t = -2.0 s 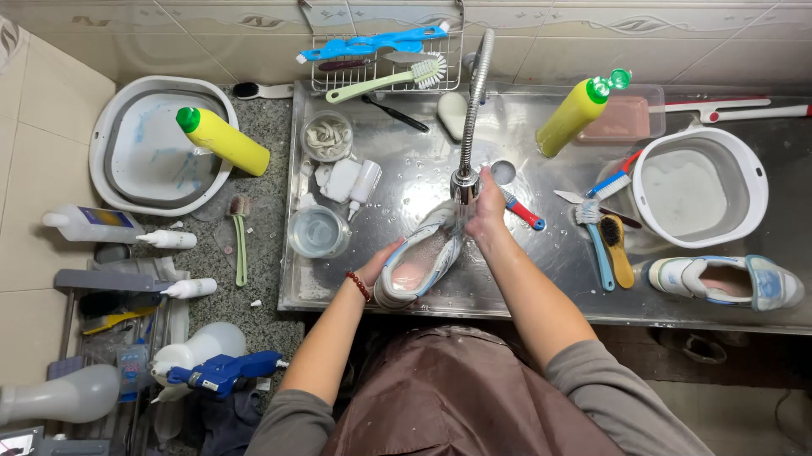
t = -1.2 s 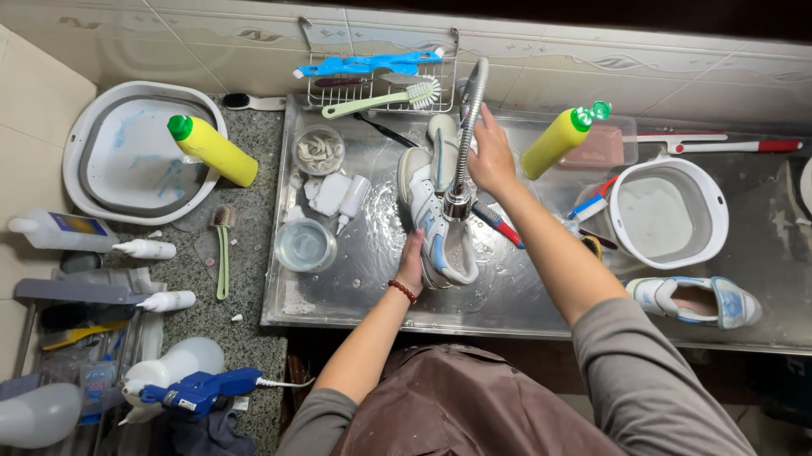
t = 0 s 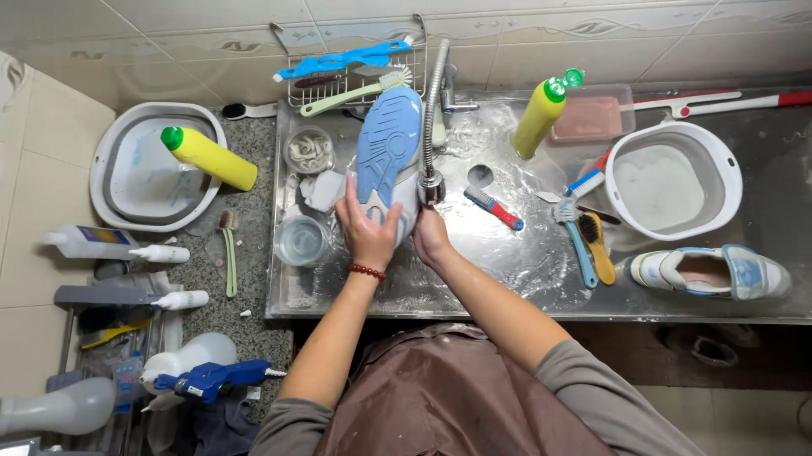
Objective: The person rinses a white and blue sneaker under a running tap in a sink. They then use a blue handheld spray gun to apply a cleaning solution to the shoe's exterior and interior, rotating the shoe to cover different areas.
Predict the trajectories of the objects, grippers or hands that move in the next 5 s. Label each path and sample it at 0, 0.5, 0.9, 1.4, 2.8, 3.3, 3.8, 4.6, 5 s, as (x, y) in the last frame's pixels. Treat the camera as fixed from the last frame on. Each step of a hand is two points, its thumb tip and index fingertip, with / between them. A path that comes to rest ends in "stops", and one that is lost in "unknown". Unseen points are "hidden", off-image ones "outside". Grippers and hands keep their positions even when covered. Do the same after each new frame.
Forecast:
white and blue sneaker: (390, 158) (381, 174) (387, 169) (368, 196) (352, 214) (379, 226) (382, 236) (368, 203) (357, 144)
left hand: (400, 204)/(346, 175) (342, 201)/(369, 187) (352, 190)/(370, 187) (335, 203)/(356, 196) (318, 221)/(340, 205) (340, 225)/(367, 209) (350, 222)/(386, 214) (376, 239)/(344, 166) (390, 172)/(338, 128)
right hand: (424, 195)/(403, 190) (411, 181)/(383, 182) (406, 184)/(392, 179) (400, 199)/(402, 216) (406, 226)/(401, 211) (363, 128)/(344, 99) (360, 198)/(335, 139) (390, 217)/(392, 193) (373, 157)/(372, 147)

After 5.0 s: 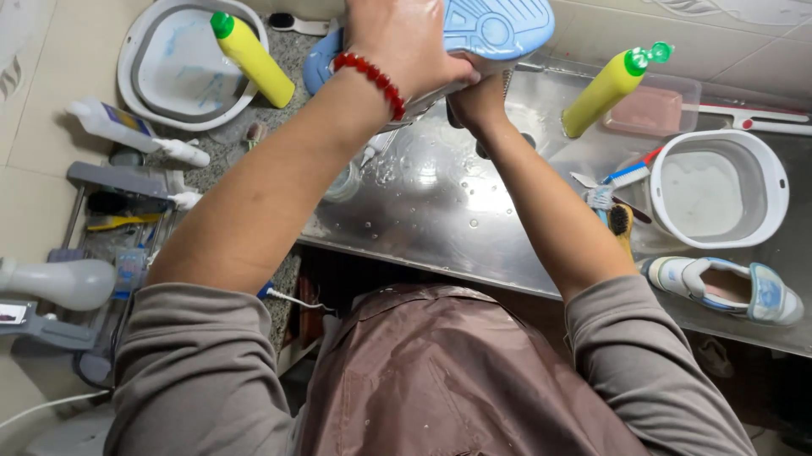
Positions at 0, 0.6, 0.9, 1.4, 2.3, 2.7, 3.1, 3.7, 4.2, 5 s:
white and blue sneaker: (438, 44) (420, 62) (417, 71) (408, 81) (391, 204) (377, 264) (393, 252) (319, 339) (225, 370) (415, 233)
blue spray gun with white bottle: (200, 273) (200, 273) (200, 273) (200, 273) (200, 273) (200, 273) (200, 273) (224, 280) (256, 246) (494, 305)
left hand: (473, 75)/(433, 8) (462, 40)/(408, 18) (462, 44)/(409, 18) (427, 73)/(370, 67) (359, 233)/(375, 202) (356, 233)/(391, 199) (369, 245)/(386, 235) (310, 311)/(334, 287) (183, 370)/(220, 328) (397, 210)/(412, 189)
right hand: (443, 73)/(445, 61) (436, 77)/(440, 59) (435, 77)/(444, 70) (441, 105)/(439, 75) (423, 183)/(421, 183) (388, 211)/(372, 202) (260, 297)/(240, 263) (250, 298)/(223, 278) (280, 272)/(264, 258) (475, 330)/(484, 311)

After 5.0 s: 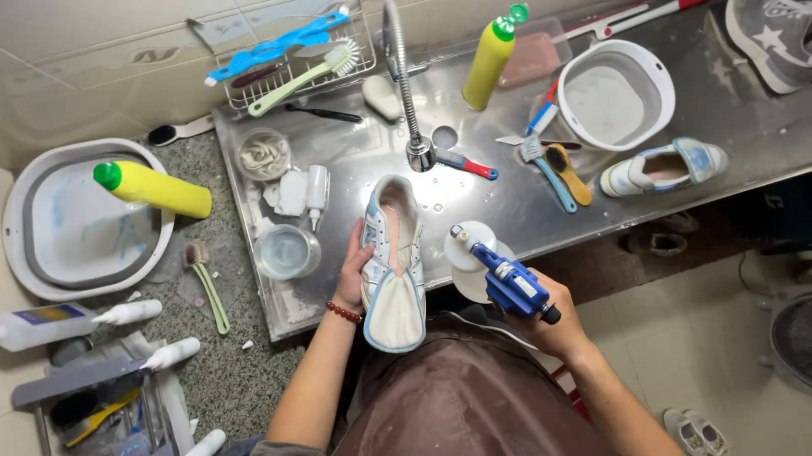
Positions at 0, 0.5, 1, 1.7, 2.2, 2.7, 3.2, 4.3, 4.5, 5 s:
white and blue sneaker: (393, 257) (388, 255) (380, 257) (382, 265) stops
blue spray gun with white bottle: (505, 279) (489, 264) (485, 266) (484, 267) (486, 268) (484, 264) (484, 263) (494, 249) stops
left hand: (367, 248)/(367, 220) (367, 240)/(360, 216) (359, 244)/(357, 217) (358, 249)/(363, 217) (358, 250)/(365, 217) (356, 250)/(371, 221) (358, 253)/(370, 219) (357, 254)/(359, 225) (363, 255)/(351, 225) (369, 255)/(349, 221)
right hand: (499, 308)/(497, 288) (501, 289)/(497, 267) (503, 286)/(501, 269) (505, 291)/(504, 268) (508, 290)/(503, 266) (509, 287)/(501, 261) (508, 287)/(501, 261) (516, 280)/(515, 253) (520, 283)/(519, 260) (515, 279)/(518, 254)

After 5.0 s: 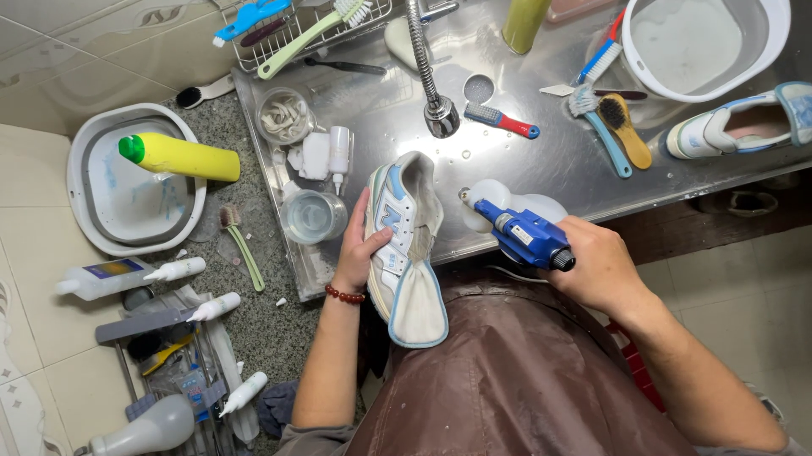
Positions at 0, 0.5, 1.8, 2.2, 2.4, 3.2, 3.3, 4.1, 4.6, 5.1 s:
white and blue sneaker: (402, 243) (405, 246) (405, 250) (406, 249) (407, 250) (392, 231) stops
blue spray gun with white bottle: (524, 234) (520, 232) (517, 232) (515, 229) (513, 229) (521, 236) (518, 240) (511, 245) (513, 245) (508, 240)
left hand: (388, 231)/(371, 190) (391, 233)/(372, 191) (389, 234)/(374, 192) (389, 234)/(377, 194) (389, 234)/(378, 195) (388, 230)/(358, 182) (388, 230)/(359, 179) (381, 237)/(351, 181) stops
right hand: (544, 268)/(551, 240) (541, 266)/(545, 236) (537, 264)/(543, 235) (531, 263)/(538, 235) (529, 262)/(536, 234) (546, 274)/(543, 245) (546, 278)/(541, 248) (542, 275)/(535, 245) (545, 277)/(537, 247) (540, 270)/(532, 243)

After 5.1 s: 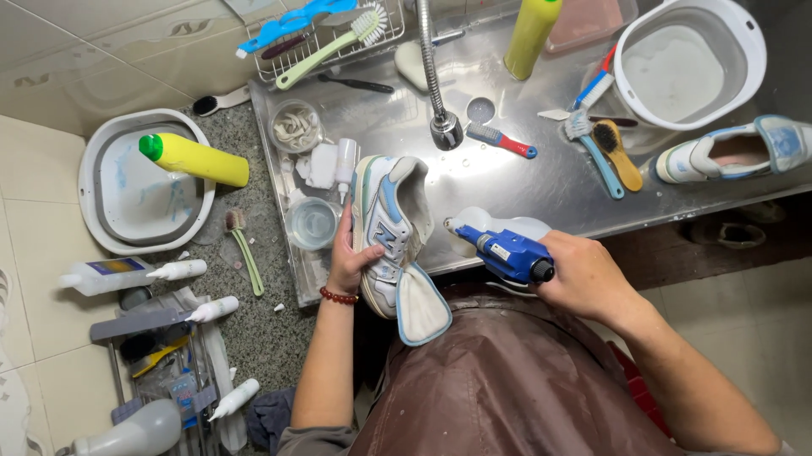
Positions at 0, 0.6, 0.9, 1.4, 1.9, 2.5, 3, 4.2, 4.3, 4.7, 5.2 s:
blue spray gun with white bottle: (507, 251) (506, 243) (507, 243) (505, 241) (505, 243) (505, 246) (500, 248) (491, 254) (492, 251) stops
left hand: (381, 248)/(360, 191) (385, 248)/(361, 190) (386, 249)/(364, 191) (387, 249)/(363, 190) (385, 248)/(360, 189) (382, 241)/(356, 187) (350, 217)/(371, 204) (353, 226)/(366, 206) stops
right hand: (538, 280)/(531, 254) (534, 272)/(529, 243) (533, 269)/(532, 245) (529, 266)/(530, 242) (527, 264)/(533, 242) (541, 261)/(539, 245) (525, 281)/(522, 251) (517, 285)/(520, 255) (520, 283)/(522, 256) (523, 275)/(520, 253) (524, 275)/(522, 253)

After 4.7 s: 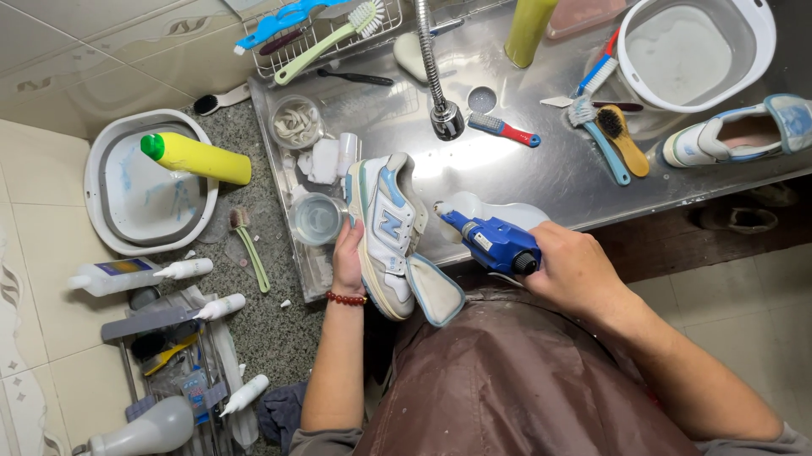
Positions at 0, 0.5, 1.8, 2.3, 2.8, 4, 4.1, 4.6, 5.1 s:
white and blue sneaker: (388, 236) (388, 236) (400, 243) (401, 243) (401, 243) (402, 249) (403, 249) (397, 240) (394, 236)
blue spray gun with white bottle: (495, 241) (493, 238) (491, 241) (492, 238) (498, 233) (502, 232) (504, 231) (511, 243) (517, 247)
left hand: (358, 221)/(369, 201) (358, 222)/(367, 200) (363, 224)/(389, 213) (364, 223)/(388, 209) (365, 223)/(391, 210) (365, 228)/(390, 214) (365, 228)/(389, 214) (357, 226)/(380, 213) (353, 220)/(380, 204)
right hand: (531, 265)/(528, 242) (532, 265)/(530, 243) (522, 271)/(527, 250) (521, 268)/(528, 247) (523, 268)/(529, 243) (527, 266)/(531, 241) (527, 268)/(531, 240) (541, 280)/(539, 250) (549, 284)/(547, 258)

